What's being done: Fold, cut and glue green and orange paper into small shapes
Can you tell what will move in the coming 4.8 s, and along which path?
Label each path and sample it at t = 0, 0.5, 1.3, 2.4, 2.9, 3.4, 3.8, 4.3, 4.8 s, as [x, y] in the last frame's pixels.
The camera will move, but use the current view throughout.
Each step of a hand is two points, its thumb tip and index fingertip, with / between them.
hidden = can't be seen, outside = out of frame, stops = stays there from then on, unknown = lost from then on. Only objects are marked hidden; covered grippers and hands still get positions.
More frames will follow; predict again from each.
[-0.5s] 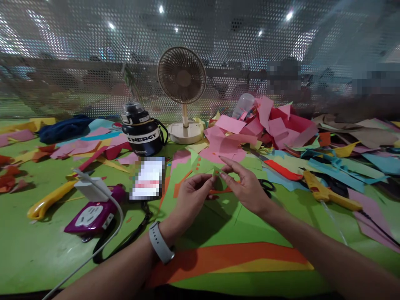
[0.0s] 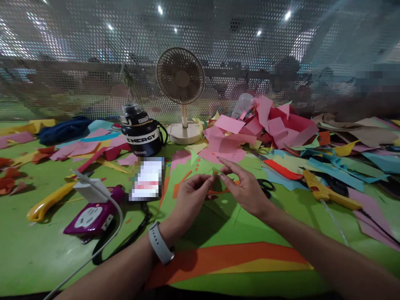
green paper cutout with orange dots: [204, 167] [203, 168] [209, 169] [201, 165] [196, 163] [200, 163] [195, 161] stops
yellow hot glue gun: [324, 191] [324, 191] [324, 191] [324, 191] [319, 188] [313, 161] [245, 176] stops
left hand: [219, 178]/[217, 181] [219, 180]/[218, 181] [225, 188]/[223, 190] [217, 179]/[212, 177] [213, 176]/[210, 173] [213, 174]/[210, 173] [214, 174]/[210, 174] stops
right hand: [222, 176]/[215, 158] [222, 175]/[217, 158] [218, 173]/[218, 161] [380, 129]/[350, 159] [332, 200]/[312, 179] [297, 166]/[290, 169] [232, 186]/[226, 183] [231, 186]/[226, 179] [231, 186]/[227, 179]

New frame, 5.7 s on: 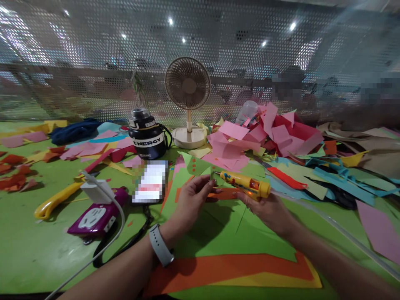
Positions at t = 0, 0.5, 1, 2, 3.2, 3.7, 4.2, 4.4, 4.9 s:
yellow hot glue gun: [247, 184] [247, 184] [247, 184] [325, 205] [338, 209] stops
left hand: [220, 182]/[215, 180] [219, 182]/[216, 180] [218, 183]/[215, 178] [216, 180]/[210, 177] [203, 171]/[200, 172] [206, 172]/[203, 172] [212, 177]/[211, 178] [215, 179]/[212, 178] [215, 181]/[216, 178]
right hand: [235, 194]/[229, 186] [234, 193]/[230, 186] [234, 193]/[228, 184] [330, 214]/[316, 200] [219, 198]/[218, 179] [217, 196]/[217, 182] [238, 172]/[225, 164] [228, 173]/[218, 162] [213, 187]/[209, 166]

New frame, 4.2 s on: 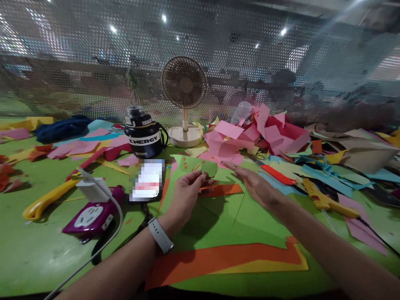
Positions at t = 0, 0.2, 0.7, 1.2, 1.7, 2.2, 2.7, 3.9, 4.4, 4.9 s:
green paper cutout with orange dots: [196, 166] [198, 167] [198, 168] [199, 167] [200, 166] [200, 166] [205, 168] [208, 170] [208, 171] [203, 167]
left hand: [210, 174]/[209, 175] [213, 176]/[210, 175] [213, 178]/[214, 175] [215, 178]/[215, 177] [215, 178]/[214, 179] [214, 178]/[211, 178] [220, 180]/[218, 181] [224, 185]/[222, 186] [224, 188]/[221, 191] [218, 180]/[217, 182]
right hand: [234, 168]/[222, 161] [226, 170]/[216, 160] [212, 183]/[207, 164] [213, 187]/[208, 165] [213, 191]/[207, 168] [221, 177]/[214, 157] [221, 175]/[216, 157] [216, 176]/[214, 161] [216, 174]/[215, 161] [291, 132]/[286, 160]

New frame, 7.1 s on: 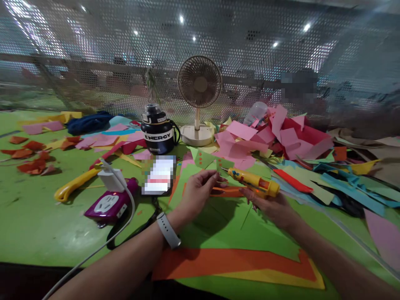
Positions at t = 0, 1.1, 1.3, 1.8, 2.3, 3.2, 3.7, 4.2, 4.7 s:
green paper cutout with orange dots: [206, 160] [206, 160] [206, 160] [205, 160] [209, 158] [200, 157] [200, 160] [202, 161] [208, 168]
yellow hot glue gun: hidden [255, 183] [256, 183] [255, 183] [287, 193] [336, 208] [339, 211] stops
left hand: [221, 174]/[223, 176] [220, 175]/[223, 176] [220, 175]/[223, 177] [221, 175]/[223, 176] [218, 175]/[220, 174] [215, 167]/[211, 168] [213, 169]/[211, 170] [213, 169]/[214, 170] [219, 175]/[221, 177]

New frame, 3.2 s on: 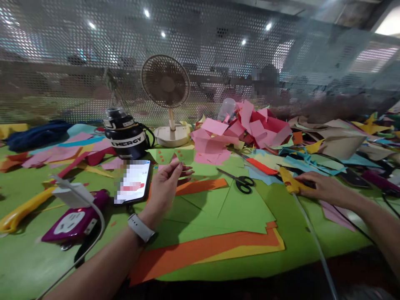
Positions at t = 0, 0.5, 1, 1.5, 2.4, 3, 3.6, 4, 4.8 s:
green paper cutout with orange dots: [171, 157] [172, 160] [175, 160] [182, 166] [187, 163] stops
left hand: [186, 164]/[185, 166] [186, 166]/[185, 168] [187, 167]/[188, 167] [193, 171]/[196, 172] [195, 173]/[198, 175] [197, 173]/[200, 175] stops
right hand: [297, 186]/[292, 181] [213, 192]/[212, 173] [200, 190]/[201, 175] [213, 160]/[199, 160] [200, 172]/[199, 155] [198, 173]/[199, 154] [199, 170]/[200, 154] [199, 170]/[199, 156] [198, 173]/[198, 160]

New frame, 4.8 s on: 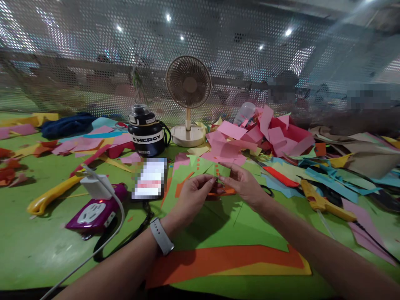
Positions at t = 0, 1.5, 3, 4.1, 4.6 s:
green paper cutout with orange dots: [209, 167] [211, 169] [233, 155] [248, 112] hidden
left hand: [218, 180]/[220, 182] [221, 181]/[221, 184] [208, 168]/[210, 178] [208, 168]/[208, 172] [188, 152]/[192, 164]
right hand: [218, 178]/[216, 164] [222, 170]/[221, 174] [247, 161]/[241, 161] [251, 119]/[250, 118] [247, 149]/[250, 169]

